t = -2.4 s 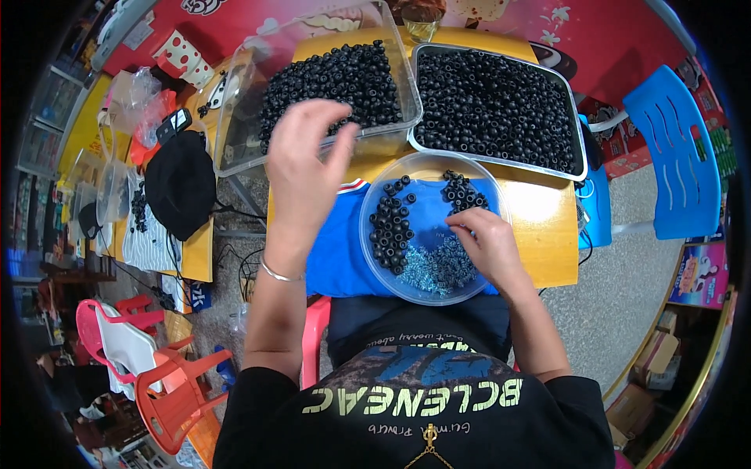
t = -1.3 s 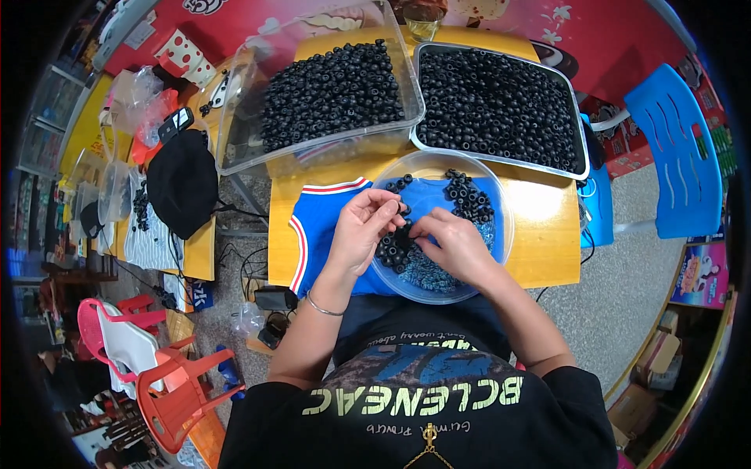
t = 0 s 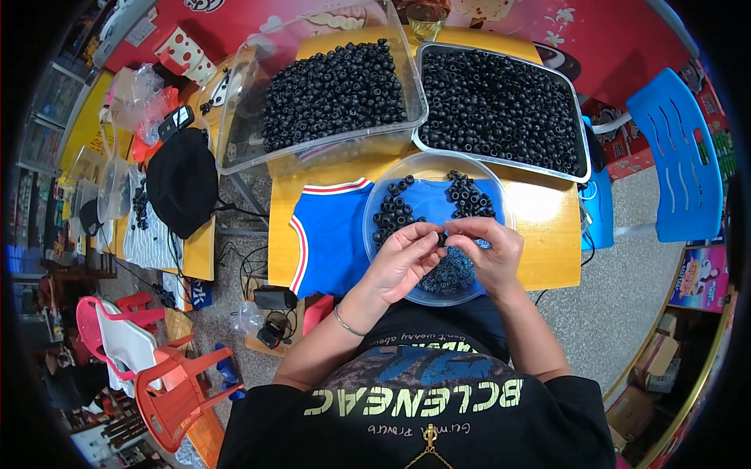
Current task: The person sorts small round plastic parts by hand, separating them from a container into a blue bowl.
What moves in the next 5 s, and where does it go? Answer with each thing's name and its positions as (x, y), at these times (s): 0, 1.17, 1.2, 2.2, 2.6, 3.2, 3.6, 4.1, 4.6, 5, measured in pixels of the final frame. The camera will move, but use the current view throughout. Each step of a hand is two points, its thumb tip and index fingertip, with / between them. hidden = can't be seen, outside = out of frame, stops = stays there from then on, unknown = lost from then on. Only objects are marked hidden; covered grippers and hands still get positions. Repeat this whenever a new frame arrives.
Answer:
black round plastic shell: (441, 238) (445, 242) (445, 242) (434, 241) (436, 242) (436, 250) (437, 257) hidden hidden hidden
left hand: (432, 232)/(441, 226) (436, 234)/(442, 229) (437, 235)/(441, 229) (425, 236)/(435, 225) (425, 236)/(433, 228) (431, 245)/(437, 233) (437, 251)/(437, 213) (378, 141)/(371, 128) (427, 228)/(432, 214) (430, 225)/(436, 219)
right hand: (450, 236)/(457, 220) (469, 203)/(470, 197) (469, 201)/(470, 196) (456, 240)/(456, 229) (448, 248)/(452, 240) (446, 261)/(450, 250) (438, 271)/(439, 251) (471, 213)/(468, 200) (477, 219)/(477, 216) (467, 230)/(469, 220)

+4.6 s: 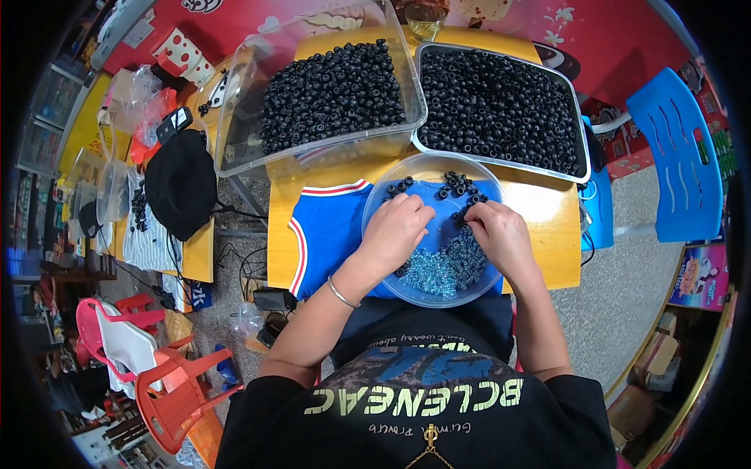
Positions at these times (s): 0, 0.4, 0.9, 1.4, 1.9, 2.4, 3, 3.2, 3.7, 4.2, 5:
black round plastic shell: hidden (421, 224) (427, 232) (418, 234) (427, 235) (427, 236) (424, 246) (423, 247) (417, 241) stops
small translucent blue insert: hidden hidden hidden (455, 238) (444, 238) (439, 241) hidden hidden hidden hidden hidden
left hand: (426, 230)/(432, 215) (430, 227)/(435, 221) (425, 231)/(434, 225) (417, 226)/(430, 224) (418, 230)/(433, 219) (419, 233)/(432, 221) (421, 240)/(426, 232) (421, 238)/(426, 232) (412, 236)/(417, 228) (414, 232)/(425, 225) (409, 230)/(424, 221)
right hand: (477, 220)/(477, 217) (466, 231)/(469, 221) (452, 229)/(453, 219) (462, 237)/(462, 229) (455, 240)/(455, 234) (449, 244)/(454, 235) (437, 251)/(446, 242) (437, 246)/(445, 237) (451, 201)/(447, 196) (457, 195)/(454, 186) (472, 201)/(470, 191)

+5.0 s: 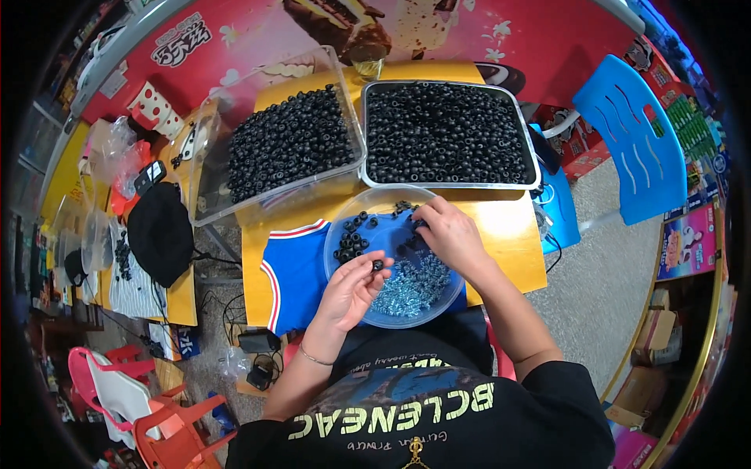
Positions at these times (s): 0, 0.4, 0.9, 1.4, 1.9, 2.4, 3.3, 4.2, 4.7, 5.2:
black round plastic shell: (378, 265) (380, 262) (384, 262) (389, 265) (390, 288) (343, 208) hidden hidden hidden hidden
black round plastic shell: hidden hidden hidden hidden hidden hidden hidden (378, 257) (388, 259) (396, 271)
left hand: (369, 259)/(383, 250) (371, 259)/(385, 247) (374, 261)/(382, 249) (380, 262)/(384, 253) (392, 285)/(390, 249) (340, 211)/(335, 196) (382, 228)/(387, 217) (371, 253)/(380, 240) (380, 258)/(389, 244) (388, 268)/(399, 257)
right hand: (426, 225)/(423, 216) (419, 214)/(416, 209) (409, 255)/(407, 247) (406, 268)/(404, 260) (403, 296)/(395, 278) (401, 259)/(395, 226) (408, 264)/(403, 255) (408, 266)/(409, 255) (403, 265)/(407, 256) (416, 259)/(423, 250)

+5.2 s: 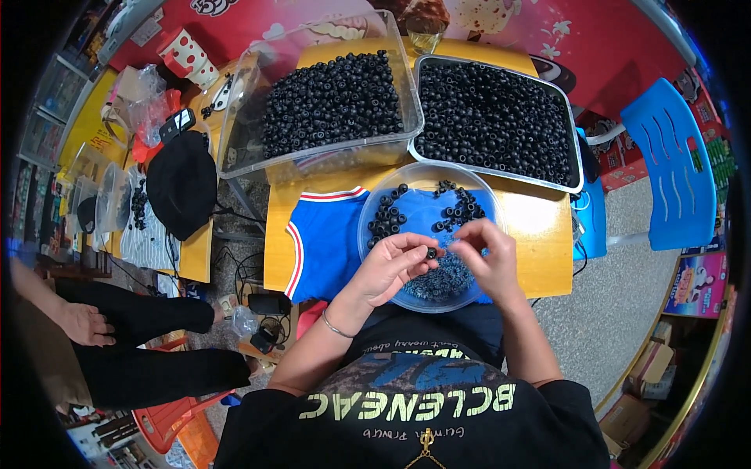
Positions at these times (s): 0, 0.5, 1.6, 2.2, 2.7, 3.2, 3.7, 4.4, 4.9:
black round plastic shell: (431, 252) (420, 245) (417, 243) (436, 255) (436, 262) hidden hidden (415, 258) (418, 248)
left hand: (424, 247)/(435, 238) (415, 242)/(423, 232) (414, 240)/(422, 232) (441, 257)/(443, 243) (440, 262)/(443, 256) (433, 252)/(437, 266) (423, 246)/(415, 270) (418, 247)/(441, 235) (420, 247)/(431, 236)
right hand: (453, 243)/(462, 235) (470, 217)/(467, 212) (466, 238)/(464, 229) (456, 260)/(458, 251) (454, 268)/(457, 260) (452, 272)/(452, 267) (452, 270)/(452, 261) (459, 243)/(458, 236) (454, 249)/(453, 242)

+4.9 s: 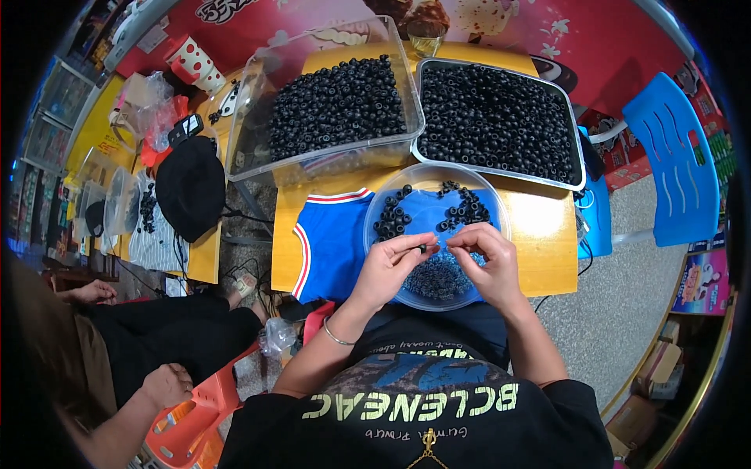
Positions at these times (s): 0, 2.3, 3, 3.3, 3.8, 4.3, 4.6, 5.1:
black round plastic shell: (422, 247) (410, 245) (417, 251) (418, 265) (423, 273) hidden hidden hidden
left hand: (424, 247)/(436, 235) (402, 242)/(407, 232) (410, 245)/(412, 239) (415, 256)/(415, 241) (422, 270)/(423, 242) (366, 150)/(363, 138) (415, 221)/(417, 219) (407, 222)/(415, 220)
right hand: (458, 247)/(456, 240) (437, 240)/(431, 228) (426, 259)/(431, 249) (422, 275)/(423, 256) (423, 283)/(423, 264) (455, 245)/(451, 234) (451, 241)/(445, 238) (445, 244)/(441, 235)

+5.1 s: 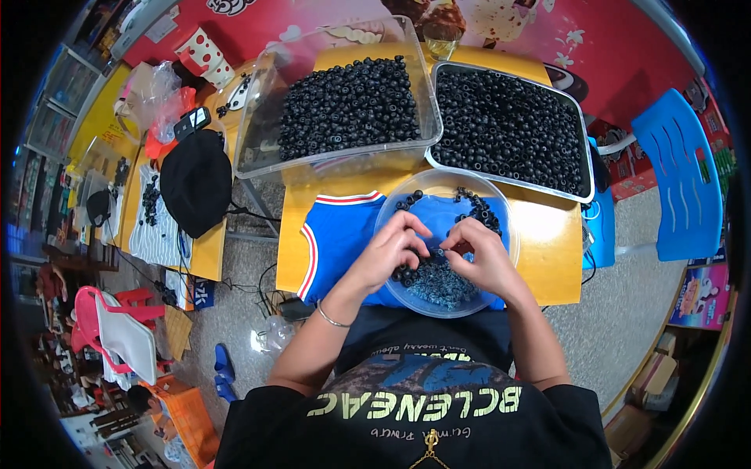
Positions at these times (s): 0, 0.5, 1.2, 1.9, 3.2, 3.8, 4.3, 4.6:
black round plastic shell: hidden hidden hidden hidden (426, 247) (432, 248) (441, 238) (454, 241)
left hand: (418, 228)/(426, 227) (445, 260)/(444, 246) (443, 258)/(438, 253) (423, 240)/(429, 241) (415, 247)/(421, 235) (423, 240)/(426, 236) (432, 231)/(442, 222) (439, 237)/(448, 228)
right hand: (455, 252)/(451, 243) (455, 253)/(452, 238) (452, 261)/(456, 254) (469, 244)/(472, 237) (451, 255)/(454, 246) (443, 255)/(447, 248) (470, 216)/(467, 202) (465, 220)/(455, 210)

